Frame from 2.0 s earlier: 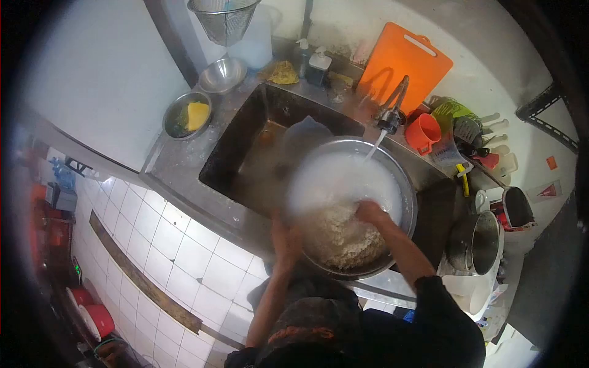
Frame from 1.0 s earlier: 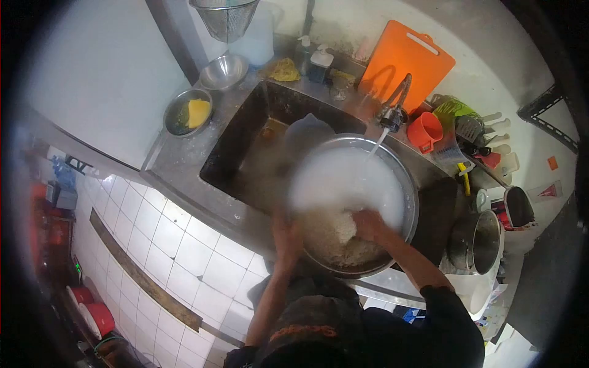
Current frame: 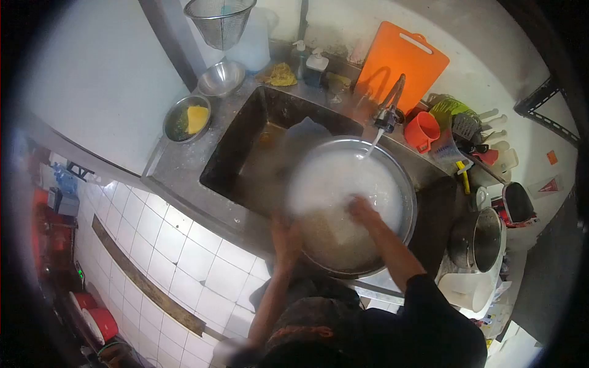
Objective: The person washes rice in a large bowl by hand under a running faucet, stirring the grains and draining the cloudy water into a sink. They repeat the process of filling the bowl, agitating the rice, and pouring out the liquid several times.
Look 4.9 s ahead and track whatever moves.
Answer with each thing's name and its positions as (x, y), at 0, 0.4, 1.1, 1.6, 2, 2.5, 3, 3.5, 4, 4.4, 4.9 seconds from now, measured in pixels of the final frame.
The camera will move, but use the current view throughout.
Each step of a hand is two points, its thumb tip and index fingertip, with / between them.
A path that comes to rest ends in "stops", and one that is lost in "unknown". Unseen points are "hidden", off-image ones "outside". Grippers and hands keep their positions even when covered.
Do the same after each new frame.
large steel bowl of rice: (351, 207) (352, 208) (350, 207) (350, 209) (353, 208) (354, 206) (349, 206) (353, 208) (354, 206) (358, 209) (362, 212)
chrome gooseneck faucet: (394, 99) (394, 99) (394, 99) (394, 99) (394, 99) (394, 99) (378, 79) (378, 82) (384, 75) stops
left hand: (297, 221)/(285, 200) (300, 222)/(285, 200) (296, 219)/(286, 200) (294, 217)/(287, 200) (296, 218)/(287, 201) (296, 216)/(287, 206) (294, 215)/(284, 205) (295, 216)/(283, 207) (297, 215)/(295, 210) (294, 226)/(294, 218) (312, 234)/(314, 227)
right hand: (343, 208)/(344, 201) (341, 206)/(345, 201) (348, 217)/(350, 209) (353, 204)/(351, 192) (363, 158)/(356, 159) (395, 137)/(392, 137) (352, 94)/(357, 92) (366, 112)/(377, 100) (400, 239)/(400, 233) (400, 244)/(407, 231) (401, 244)/(407, 231)

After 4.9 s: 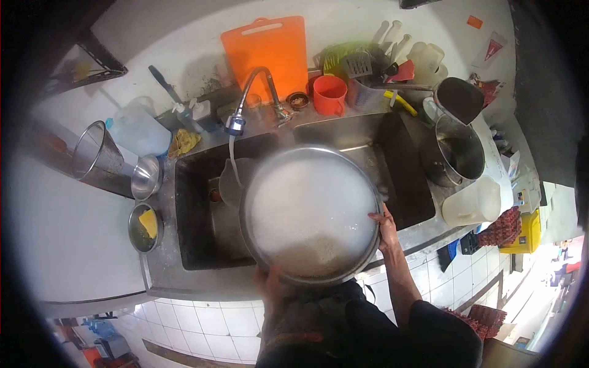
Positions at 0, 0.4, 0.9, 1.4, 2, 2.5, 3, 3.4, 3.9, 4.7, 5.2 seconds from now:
large steel bowl of rice: (311, 215) (312, 214) (317, 213) (317, 213) (319, 211) (319, 211) (320, 210) stops
left hand: (277, 265)/(276, 257) (281, 264)/(281, 255) (288, 260)/(286, 250) (292, 258)/(291, 250) (297, 257)/(294, 248) (297, 255)/(293, 245) (300, 254)/(299, 248) (302, 254)/(297, 244) (305, 253)/(302, 247) (306, 252)/(305, 248) (308, 250)/(307, 245)

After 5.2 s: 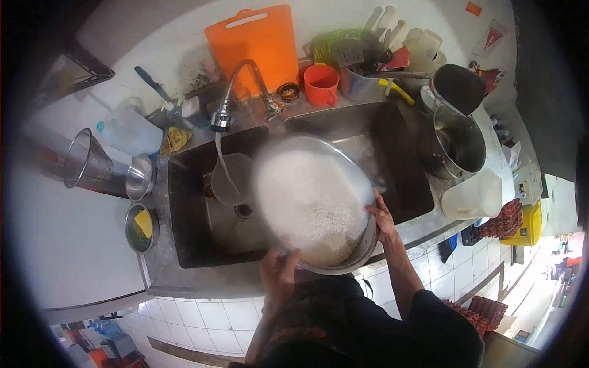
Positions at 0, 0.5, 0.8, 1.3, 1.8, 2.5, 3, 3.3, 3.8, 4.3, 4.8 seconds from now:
large steel bowl of rice: (315, 204) (313, 209) (313, 211) (314, 211) (316, 210) (315, 212) (314, 211) (313, 212) (313, 218) (318, 226) (326, 229)
left hand: (297, 250)/(296, 245) (294, 252)/(290, 240) (295, 258)/(291, 248) (300, 260)/(295, 250) (300, 256)/(299, 257) (295, 263)/(294, 254) (294, 265)/(293, 255) (282, 252)/(282, 245) (266, 246)/(260, 237) (252, 239)/(250, 234) (260, 233)/(252, 232)
right hand: (368, 208)/(371, 187) (369, 212)/(371, 189) (368, 215)/(371, 191) (367, 216)/(370, 193) (376, 201)/(370, 192) (377, 192)/(370, 191) (365, 167)/(358, 169) (367, 177)/(363, 175) (377, 192)/(372, 183) (384, 204)/(382, 195) (391, 209)/(388, 200)

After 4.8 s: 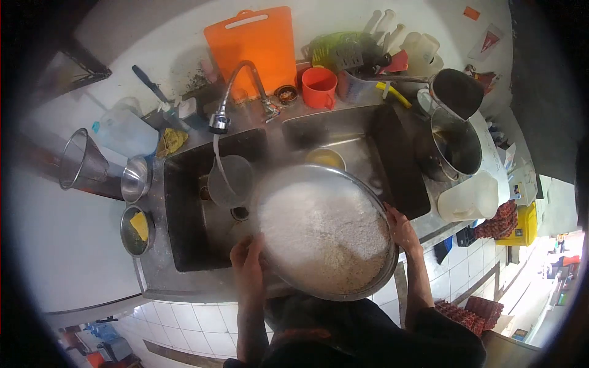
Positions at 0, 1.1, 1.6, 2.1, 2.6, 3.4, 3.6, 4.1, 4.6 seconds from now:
large steel bowl of rice: (325, 232) (328, 231) (323, 226) (315, 224) (308, 225) (299, 230) (301, 230) stops
left hand: (260, 236)/(251, 235) (259, 226)/(262, 229) (258, 236)/(258, 232) (245, 224)/(243, 229) (272, 273)/(271, 273) (265, 277)/(263, 264) (267, 276)/(264, 265) (272, 274)/(270, 263) (275, 272)/(275, 262)
right hand: (389, 211)/(386, 202) (393, 212)/(391, 206) (392, 220)/(396, 213) (382, 226)/(384, 229) (370, 179)/(374, 189) (365, 192)/(359, 192) (365, 193)/(358, 193) (366, 189)/(354, 190) (364, 191)/(353, 193)

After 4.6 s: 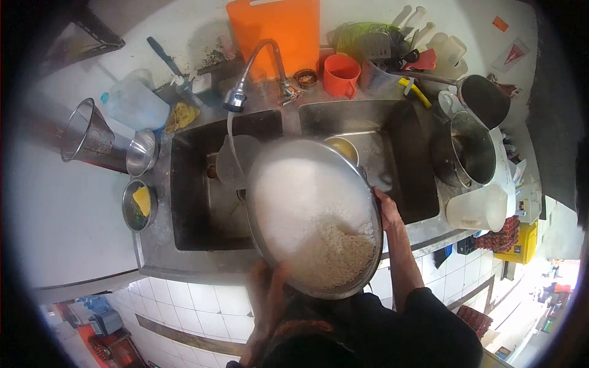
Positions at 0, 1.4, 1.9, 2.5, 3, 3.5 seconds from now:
left hand: (282, 262)/(281, 251) (300, 252)/(296, 251) (303, 251)/(300, 252) (303, 252)/(301, 256) (307, 249)/(303, 258) (312, 248)/(308, 258)

